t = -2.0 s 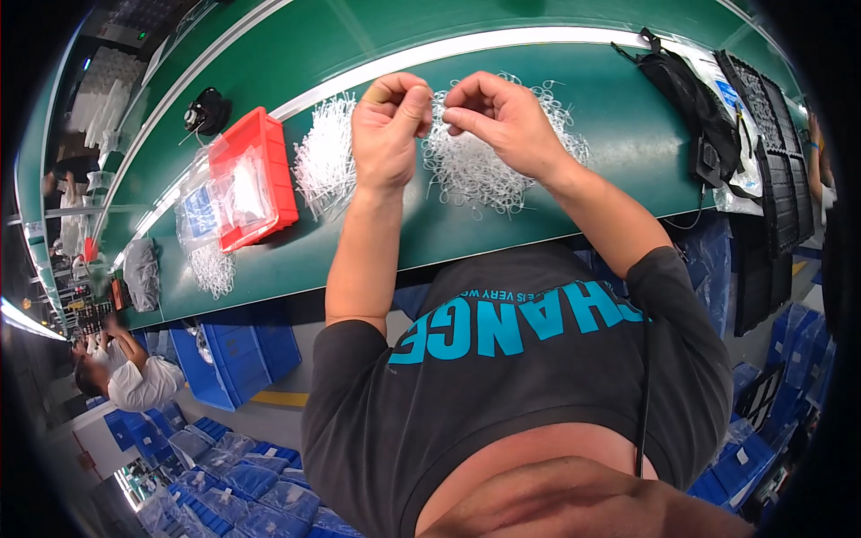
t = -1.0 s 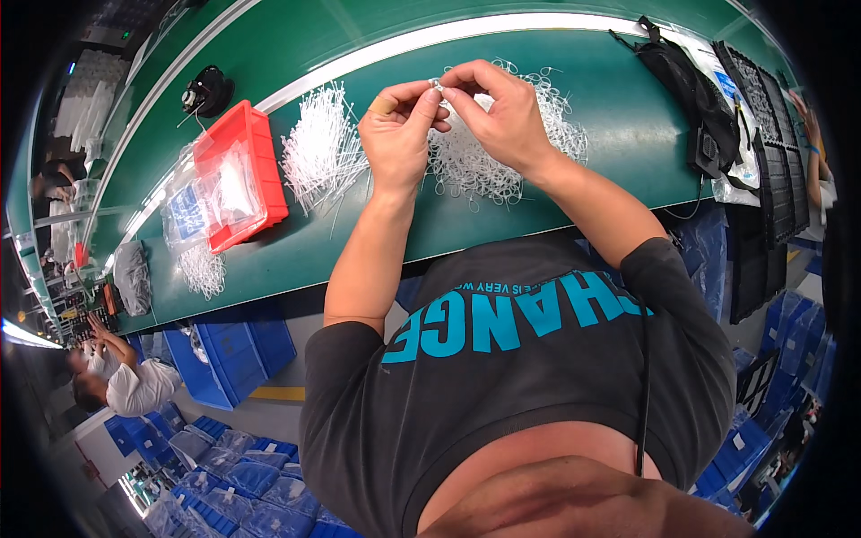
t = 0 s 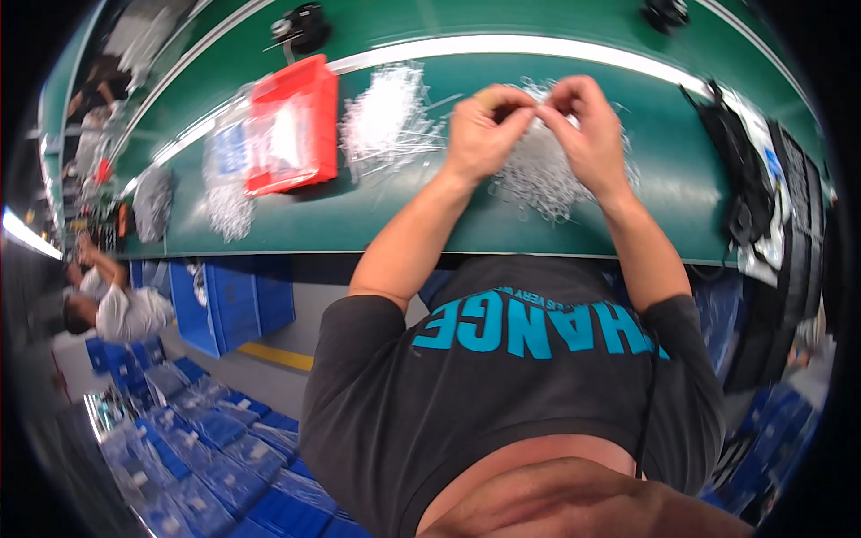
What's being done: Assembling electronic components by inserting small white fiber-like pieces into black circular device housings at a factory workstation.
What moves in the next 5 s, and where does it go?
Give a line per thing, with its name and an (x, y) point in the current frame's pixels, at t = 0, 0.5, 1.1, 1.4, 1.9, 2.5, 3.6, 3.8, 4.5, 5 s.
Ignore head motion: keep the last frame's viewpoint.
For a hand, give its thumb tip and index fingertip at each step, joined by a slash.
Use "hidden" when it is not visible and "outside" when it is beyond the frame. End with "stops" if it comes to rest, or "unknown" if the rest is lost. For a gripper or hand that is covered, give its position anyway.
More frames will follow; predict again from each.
black round housing with wires: (301, 27) (301, 27) (301, 27) (301, 27) (301, 27) outside (609, 33) (658, 114) (674, 142) (669, 143)
white cable tie: (535, 106) (564, 116) (566, 146) hidden hidden hidden hidden (612, 57) (666, 96) hidden
left hand: (528, 109)/(530, 104) (556, 128)/(556, 121) (558, 155)/(562, 151) (511, 78)/(516, 78) outside/(309, 4) outside (582, 31)/(577, 34) (615, 46)/(613, 43) (667, 103)/(668, 97) (657, 108)/(654, 105)
right hand: (537, 107)/(551, 95) (571, 120)/(574, 104) (568, 143)/(578, 130) (583, 151)/(589, 138) (672, 179)/(675, 178) (647, 147)/(653, 145) (625, 23)/(623, 20) (655, 69)/(650, 63) (669, 107)/(665, 107) (684, 106)/(677, 100)

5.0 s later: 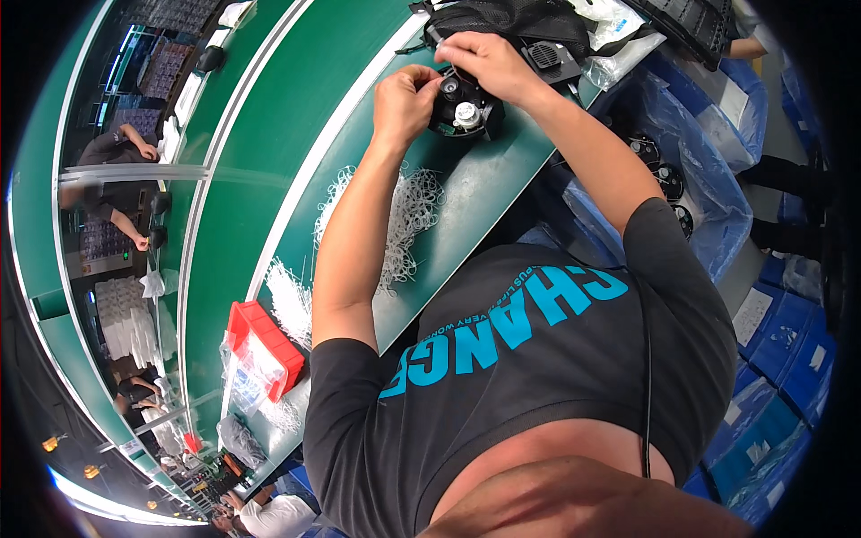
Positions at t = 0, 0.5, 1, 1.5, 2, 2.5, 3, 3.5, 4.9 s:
black round housing with wires: (464, 105) (471, 104) (482, 98) (235, 150) (245, 134) (264, 106) (306, 55) stops
white cable tie: hidden hidden hidden hidden hidden hidden hidden (316, 267) (335, 244)
left hand: (439, 80)/(435, 79) (449, 82)/(450, 78) (445, 91)/(451, 98) (249, 156)/(252, 153) (267, 235)/(270, 239) (331, 263)/(328, 263) (316, 275)/(314, 274) (317, 267)/(318, 267) (340, 248)/(337, 243)
right hand: (444, 50)/(439, 51) (476, 78)/(480, 70) (532, 63)/(530, 51) (510, 100)/(510, 94) (517, 88)/(518, 82) (527, 85)/(528, 80) (509, 89)/(514, 84) (392, 165)/(373, 147) (337, 245)/(332, 235)

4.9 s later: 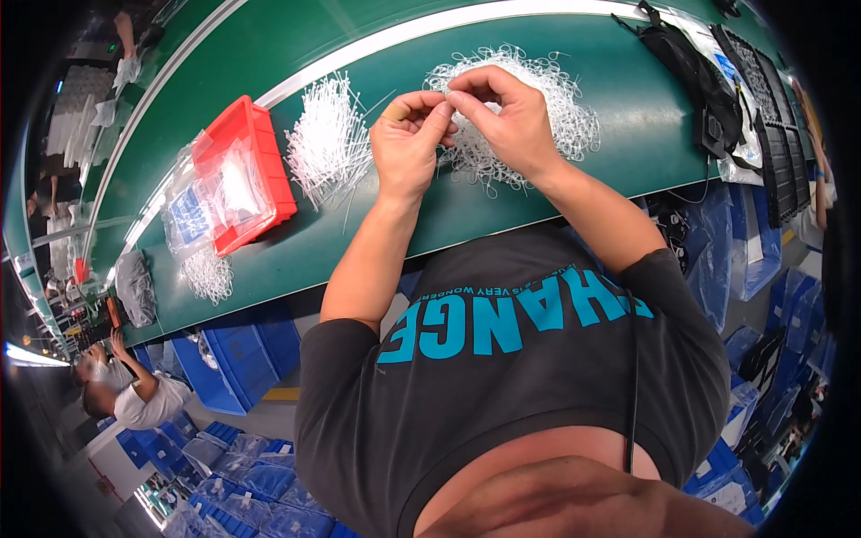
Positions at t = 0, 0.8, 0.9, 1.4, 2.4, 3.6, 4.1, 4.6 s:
white cable tie: (447, 94) (443, 97) (446, 97) (460, 102) (487, 102) hidden hidden hidden
white cable tie: hidden hidden hidden hidden hidden (354, 79) (426, 81) (433, 87)
left hand: (445, 103)/(442, 97) (435, 99)/(431, 92) (440, 101)/(437, 95) (455, 105)/(454, 99) (476, 111)/(477, 109) (344, 55)/(348, 57) (415, 85)/(414, 75) (414, 84)/(413, 75)
right hand: (458, 97)/(458, 83) (457, 99)/(456, 95) (458, 97)/(458, 92) (466, 105)/(471, 96) (487, 108)/(497, 96) (441, 100)/(443, 73) (441, 89)/(440, 79) (455, 87)/(448, 83)

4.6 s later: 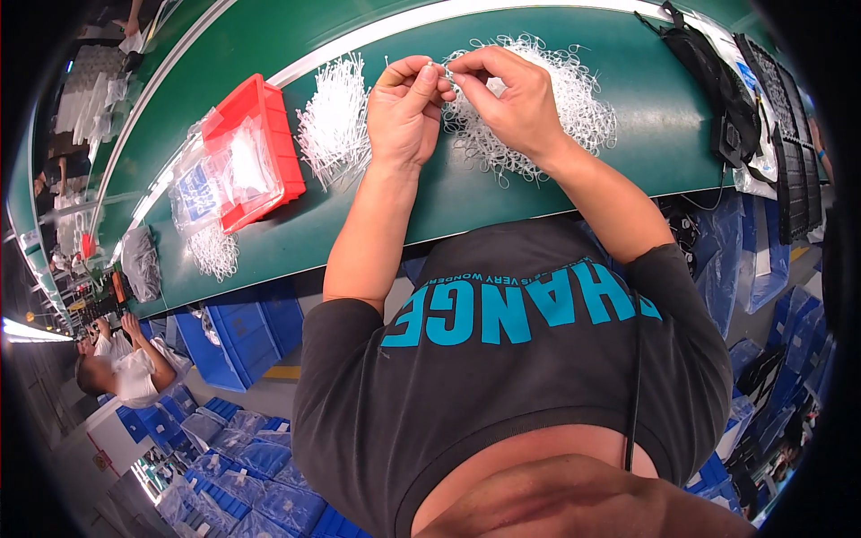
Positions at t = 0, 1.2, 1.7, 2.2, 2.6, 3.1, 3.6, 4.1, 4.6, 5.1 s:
white cable tie: hidden hidden (370, 37) (445, 65) (458, 51) (459, 58) (471, 57) hidden hidden hidden
left hand: (426, 69)/(425, 60) (395, 55)/(383, 55) (385, 32)/(381, 36) (428, 52)/(424, 46) (458, 60)/(454, 56) (453, 60)/(448, 54) (463, 62)/(462, 57) (379, 72)/(371, 71) (392, 105)/(386, 107) (365, 58)/(365, 57)
right hand: (467, 74)/(460, 69) (506, 73)/(508, 68) (500, 61)/(504, 50) (463, 69)/(466, 61) (474, 57)/(480, 48) (474, 65)/(477, 64) (475, 65)/(481, 53) (519, 52)/(520, 41) (518, 68)/(520, 59) (475, 78)/(479, 60)

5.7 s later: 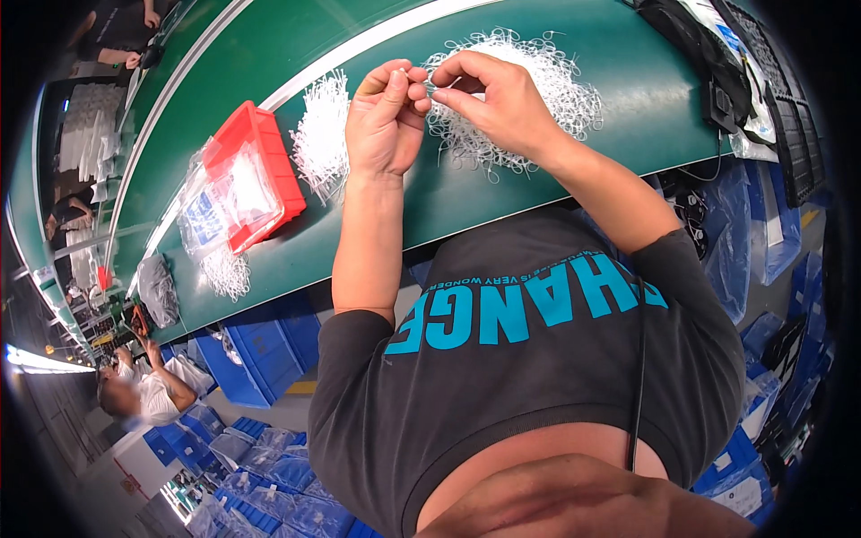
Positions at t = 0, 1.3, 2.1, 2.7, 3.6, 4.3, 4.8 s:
left hand: (392, 74)/(400, 64) (433, 82)/(430, 74) (418, 91)/(414, 83) (428, 98)/(428, 91) (403, 83)/(404, 76) (322, 93)/(334, 97) (367, 164)/(375, 164)
right hand: (443, 94)/(443, 83) (450, 77)/(454, 70) (435, 91)/(434, 80) (437, 92)/(441, 84) (444, 103)/(437, 85) (698, 111)/(706, 117) (637, 198)/(639, 204)

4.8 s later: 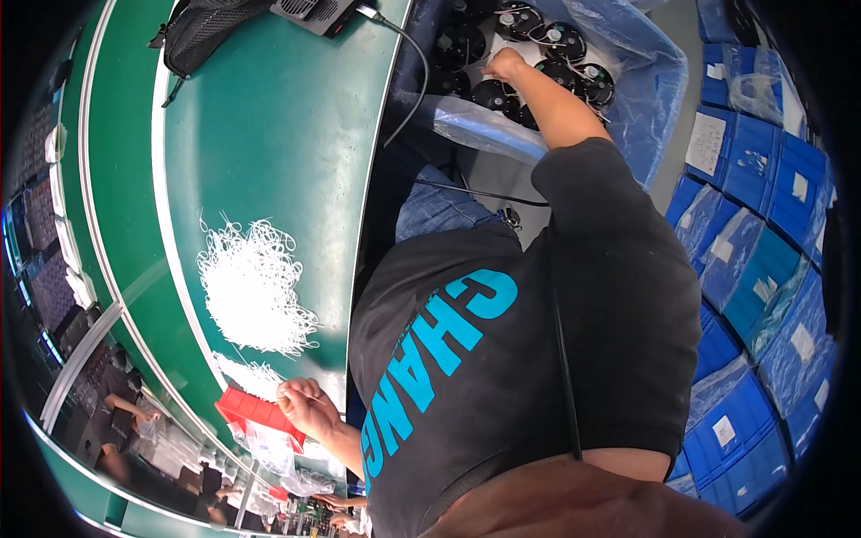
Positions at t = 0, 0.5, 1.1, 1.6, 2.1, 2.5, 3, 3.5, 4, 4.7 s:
black round housing with wires: hidden (496, 35) hidden (126, 121) (108, 137) stops
black round housing with wires: hidden hidden hidden hidden hidden hidden hidden outside (142, 354) (206, 393)
left hand: (285, 391)/(287, 385) (316, 364)/(316, 362) (336, 342)/(335, 341) (347, 340)/(341, 348) (325, 344)/(319, 344) (314, 347)/(311, 348) (332, 335)/(331, 337) (336, 334)/(334, 334) (331, 372)/(327, 380) (335, 377)/(327, 386)
right hand: (481, 70)/(491, 70) (507, 45)/(509, 47) unknown

